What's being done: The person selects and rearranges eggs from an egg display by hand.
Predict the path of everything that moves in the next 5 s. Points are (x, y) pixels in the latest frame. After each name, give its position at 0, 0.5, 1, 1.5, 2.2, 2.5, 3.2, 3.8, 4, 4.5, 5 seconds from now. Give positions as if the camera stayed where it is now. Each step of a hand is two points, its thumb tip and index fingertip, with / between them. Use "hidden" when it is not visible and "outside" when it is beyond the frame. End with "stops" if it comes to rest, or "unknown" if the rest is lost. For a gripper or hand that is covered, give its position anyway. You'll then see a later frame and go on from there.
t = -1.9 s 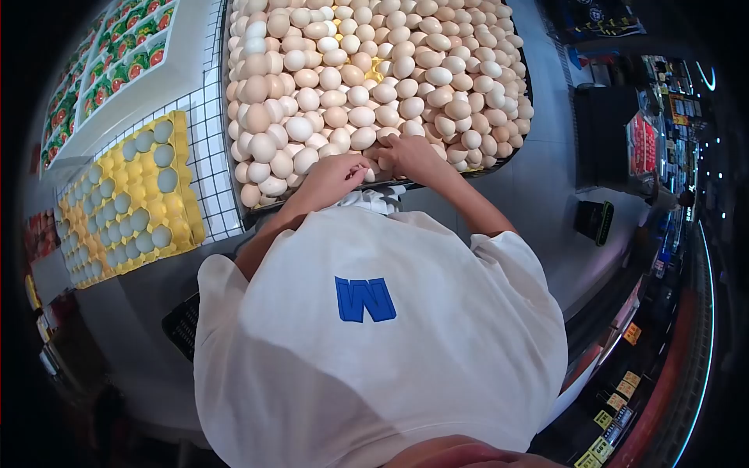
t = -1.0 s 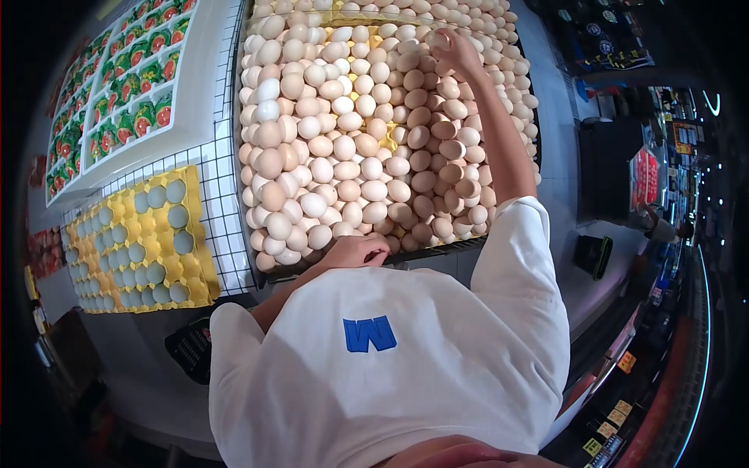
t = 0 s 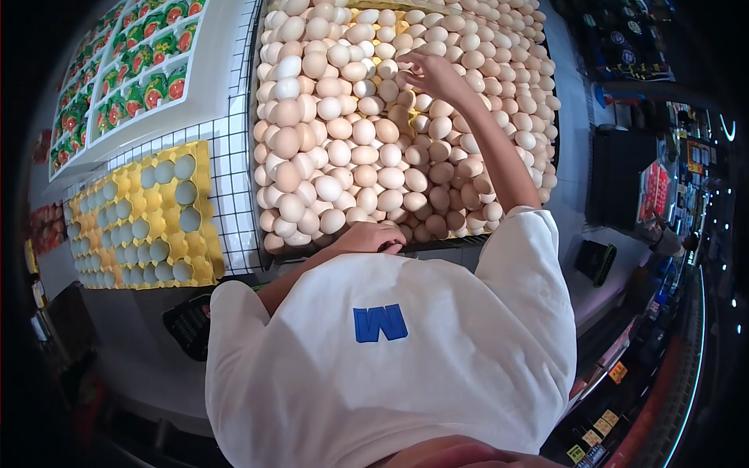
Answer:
pale beige egg: (404, 78) (358, 71) hidden hidden hidden hidden hidden hidden hidden hidden hidden
pale beige egg: hidden hidden hidden (451, 37) (338, 53) hidden hidden hidden hidden hidden hidden
cream egg: hidden hidden hidden hidden hidden hidden (454, 56) (362, 59) (348, 54) hidden hidden
right hand: (401, 75)/(399, 60) (357, 84)/(358, 65) (412, 58)/(418, 35) (458, 44)/(445, 27) (332, 68)/(331, 45) (364, 60)/(368, 37) (451, 63)/(454, 46) (358, 70)/(357, 52) (347, 65)/(349, 45) (440, 76)/(439, 54) (463, 81)/(453, 67)

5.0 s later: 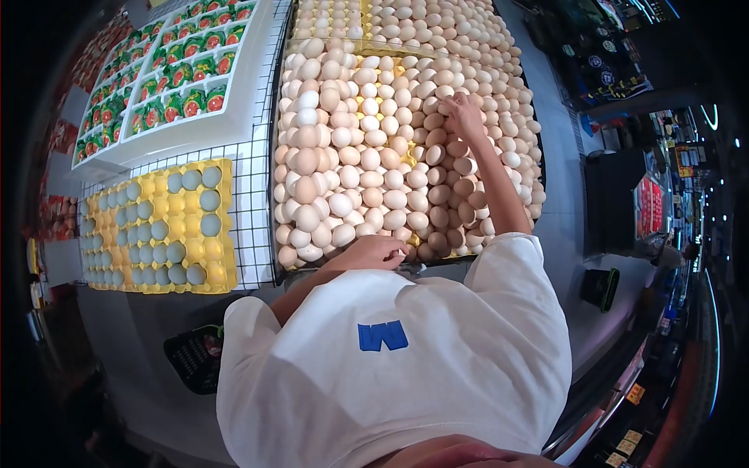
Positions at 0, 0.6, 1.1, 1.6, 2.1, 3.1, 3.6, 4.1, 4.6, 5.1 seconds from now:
cream egg: (446, 106) (364, 76) (393, 86) (453, 123) hidden hidden hidden hidden hidden hidden
light brown egg: hidden hidden hidden hidden hidden hidden (459, 131) (451, 132) (462, 108) (445, 87)
right hand: (452, 112)/(443, 101) (364, 80)/(370, 70) (388, 91)/(397, 78) (449, 129)/(453, 116) (455, 122)/(457, 115) (398, 142)/(406, 133) (452, 134)/(455, 126) (447, 131)/(452, 125) (451, 115)/(458, 102) (438, 94)/(443, 78)

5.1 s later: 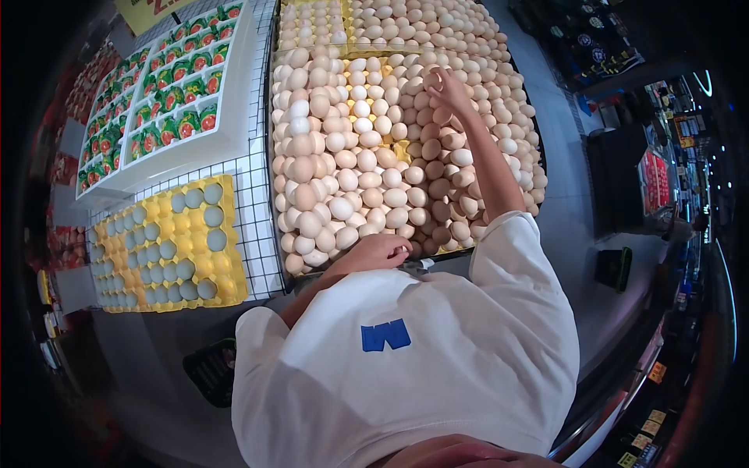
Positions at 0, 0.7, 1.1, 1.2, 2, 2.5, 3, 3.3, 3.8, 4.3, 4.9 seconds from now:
pale beige egg: hidden (499, 81) (505, 99) (503, 109) (499, 193) (454, 201) (444, 214) (418, 215) hidden hidden hidden
right hand: (427, 89)/(430, 72) (497, 76)/(503, 74) (509, 99)/(511, 93) (507, 111)/(509, 102) (496, 197)/(501, 182) (455, 213)/(454, 197) (446, 212)/(444, 202) (421, 226)/(420, 210) (456, 233)/(461, 211) (458, 232)/(452, 217) (462, 230)/(463, 218)

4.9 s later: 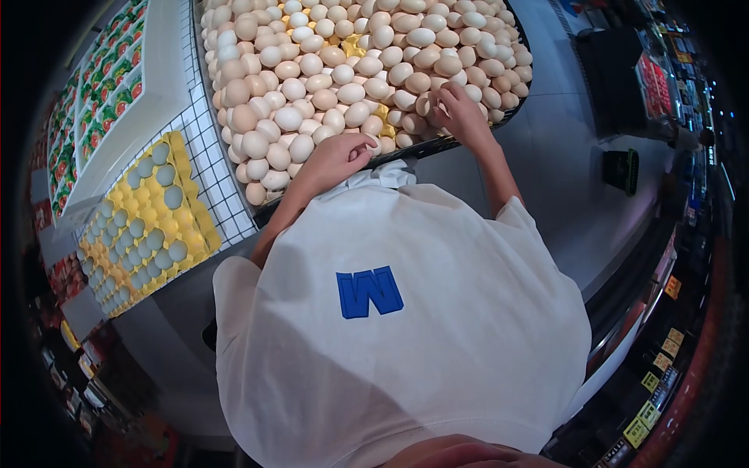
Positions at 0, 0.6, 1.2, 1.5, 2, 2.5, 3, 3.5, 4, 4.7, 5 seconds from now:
right hand: (435, 112)/(433, 98) (371, 92)/(368, 83) (402, 49)/(397, 30) (398, 48)/(389, 32) (396, 49)/(386, 32) (368, 71)/(356, 63) (405, 67)/(393, 52) (407, 66)/(399, 48) (399, 21)/outside (397, 21)/(374, 10) (401, 23)/(378, 11)

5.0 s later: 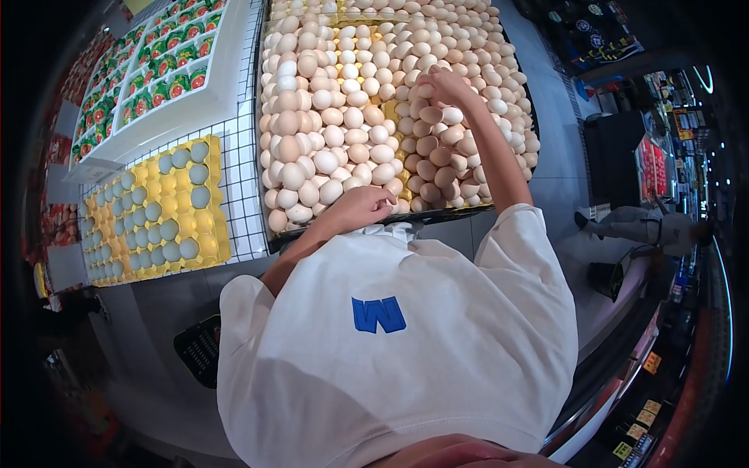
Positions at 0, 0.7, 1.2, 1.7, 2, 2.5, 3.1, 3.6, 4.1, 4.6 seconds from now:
off-white egg: hidden hidden hidden (528, 138) (516, 139) (499, 114) (519, 146) (518, 159) (475, 181) hidden
left hand: (389, 211)/(390, 205) (389, 211)/(390, 205) (388, 211)/(391, 205) (389, 202)/(392, 199) (409, 189)/(410, 185) (431, 174)/(431, 166) (449, 160)/(447, 145) (449, 165)/(449, 148) (447, 169)/(444, 147) (452, 174)/(445, 147)
right hand: (437, 99)/(420, 83) (430, 98)/(419, 85) (467, 77)/(472, 66) (536, 134)/(527, 129) (517, 138)/(515, 131) (495, 118)/(496, 105) (524, 144)/(516, 137) (520, 159)/(514, 149) (477, 192)/(476, 177) (478, 186)/(478, 174)

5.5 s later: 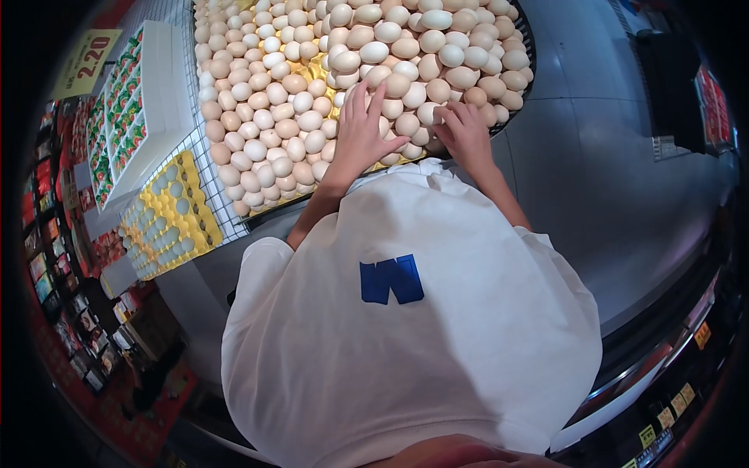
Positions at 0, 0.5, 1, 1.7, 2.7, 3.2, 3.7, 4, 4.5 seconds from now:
large beige egg: hidden hidden hidden (390, 85) (359, 17) (341, 24) (344, 11) (390, 2) (432, 39)
left hand: (404, 138)/(384, 83) (404, 136)/(385, 80) (374, 133)/(360, 105) (339, 148)/(339, 135) (339, 144)/(337, 131) (337, 143)/(335, 133) (336, 142)/(333, 133) (338, 143)/(336, 132) (342, 143)/(343, 134)
right hand: (437, 129)/(439, 113) (435, 129)/(439, 113) (414, 129)/(414, 111) (393, 97)/(386, 76) (358, 28)/(354, 9) (343, 33)/(332, 18) (340, 23)/(335, 4) (386, 12)/outside (431, 40)/(438, 22)

